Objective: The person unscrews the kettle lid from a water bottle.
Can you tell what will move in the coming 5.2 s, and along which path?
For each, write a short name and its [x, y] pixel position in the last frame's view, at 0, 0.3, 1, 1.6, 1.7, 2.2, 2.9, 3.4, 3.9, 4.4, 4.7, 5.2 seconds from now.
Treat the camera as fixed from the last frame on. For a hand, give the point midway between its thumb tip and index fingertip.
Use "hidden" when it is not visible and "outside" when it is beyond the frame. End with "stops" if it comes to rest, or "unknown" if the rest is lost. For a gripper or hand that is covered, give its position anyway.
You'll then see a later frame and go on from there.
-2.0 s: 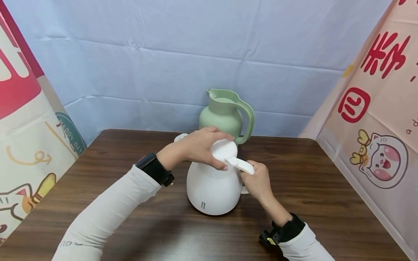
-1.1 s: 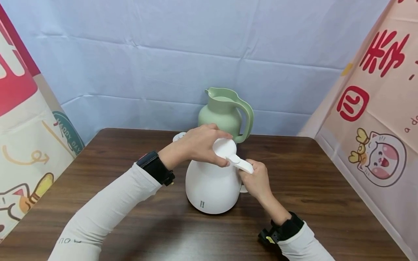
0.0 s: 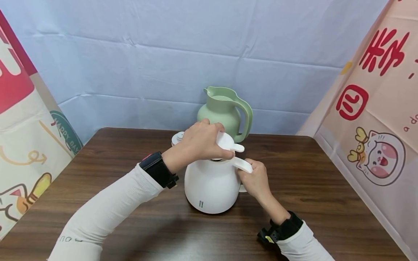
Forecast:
white kettle lid: [222, 142] [216, 140] [195, 138] [178, 148] [176, 150] [166, 158] [160, 167] [158, 171] [157, 175] [153, 182] [154, 188] [159, 184]
left hand: [231, 144] [227, 140] [208, 139] [189, 150] [187, 152] [179, 160] [174, 168] [172, 171] [173, 173] [169, 180] [164, 182] [162, 178]

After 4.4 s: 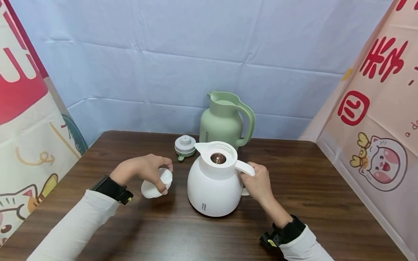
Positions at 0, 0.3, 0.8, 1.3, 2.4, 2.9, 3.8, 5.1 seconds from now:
white kettle lid: [157, 183] [158, 189] [163, 185] [164, 174] [166, 175] [165, 174] [166, 188] [167, 193]
left hand: [173, 182] [168, 183] [166, 179] [162, 174] [161, 182] [160, 183] [164, 193] [168, 195]

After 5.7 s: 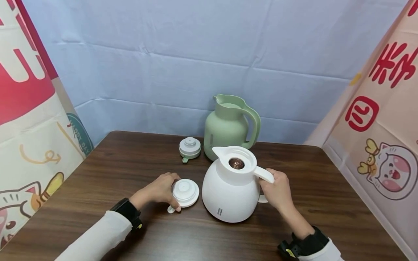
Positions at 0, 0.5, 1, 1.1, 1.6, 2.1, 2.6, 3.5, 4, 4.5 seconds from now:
white kettle lid: [185, 192] [198, 190] [214, 190] [217, 190] [230, 191] [240, 186] [246, 181] [253, 174] stops
white kettle: [231, 187] [244, 187] [259, 186] [262, 185] [276, 181] [285, 178] [293, 177] [304, 179] stops
left hand: [186, 194] [200, 192] [215, 191] [218, 191] [230, 192] [240, 187] [247, 182] [253, 176] stops
right hand: [265, 181] [279, 183] [294, 180] [298, 180] [312, 178] [322, 176] [331, 179] [346, 186] stops

